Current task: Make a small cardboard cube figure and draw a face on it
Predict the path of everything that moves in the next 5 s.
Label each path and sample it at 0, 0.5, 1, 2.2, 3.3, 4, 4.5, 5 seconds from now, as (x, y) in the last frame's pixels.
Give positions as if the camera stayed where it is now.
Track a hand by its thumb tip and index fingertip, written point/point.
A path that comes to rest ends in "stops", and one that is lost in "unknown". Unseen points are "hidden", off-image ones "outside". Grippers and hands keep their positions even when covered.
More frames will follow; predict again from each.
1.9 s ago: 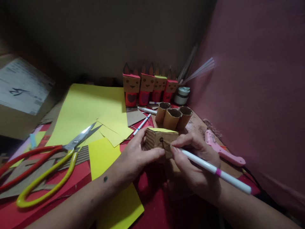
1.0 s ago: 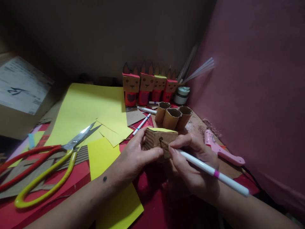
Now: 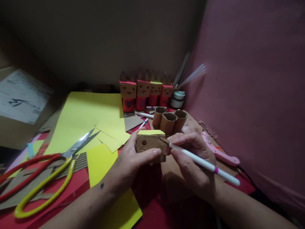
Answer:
right hand: (172, 152)/(175, 147) (168, 150)/(173, 151) (166, 149)/(170, 151) (170, 148)/(175, 149) (169, 149)/(172, 151) (171, 149)/(175, 152) (171, 148)/(175, 149) (171, 147)/(175, 148)

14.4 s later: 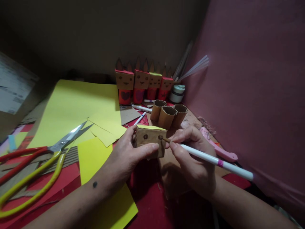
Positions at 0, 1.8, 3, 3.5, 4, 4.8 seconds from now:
white marker with magenta band: (210, 158) (212, 159) (202, 156) (206, 155) (204, 154) (204, 153)

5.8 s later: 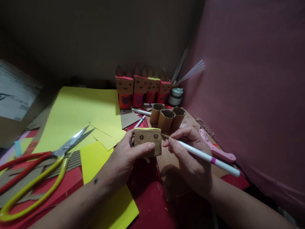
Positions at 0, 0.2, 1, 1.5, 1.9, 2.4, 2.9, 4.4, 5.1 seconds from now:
small cardboard box with yellow top: (148, 141) (147, 139) (145, 132) (148, 135) (150, 137) stops
white marker with magenta band: (203, 155) (202, 158) (191, 150) (189, 155) (191, 156) (188, 157) (189, 156) (188, 160) (188, 161)
right hand: (169, 141)/(173, 140) (168, 143)/(171, 142) (163, 143)/(164, 144) (164, 146)/(164, 142) (162, 146)/(166, 147) (163, 146)/(165, 147) (161, 147)/(165, 150) (161, 150)/(164, 151) (160, 149)/(164, 151)

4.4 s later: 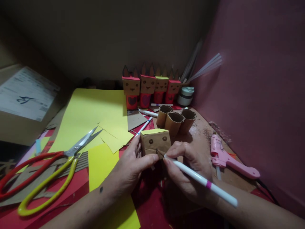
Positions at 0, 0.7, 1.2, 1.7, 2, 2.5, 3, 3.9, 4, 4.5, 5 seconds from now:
white marker with magenta band: (199, 177) (198, 178) (199, 178) (201, 173) (202, 170) (204, 169) (204, 170) (201, 174) stops
right hand: (167, 160)/(170, 162) (166, 159)/(170, 162) (168, 157)/(171, 162) (168, 155)/(174, 158) (169, 154)/(174, 156) (172, 152)/(175, 155) (172, 152)/(174, 156) (170, 156)/(173, 160) (169, 156)/(173, 160) stops

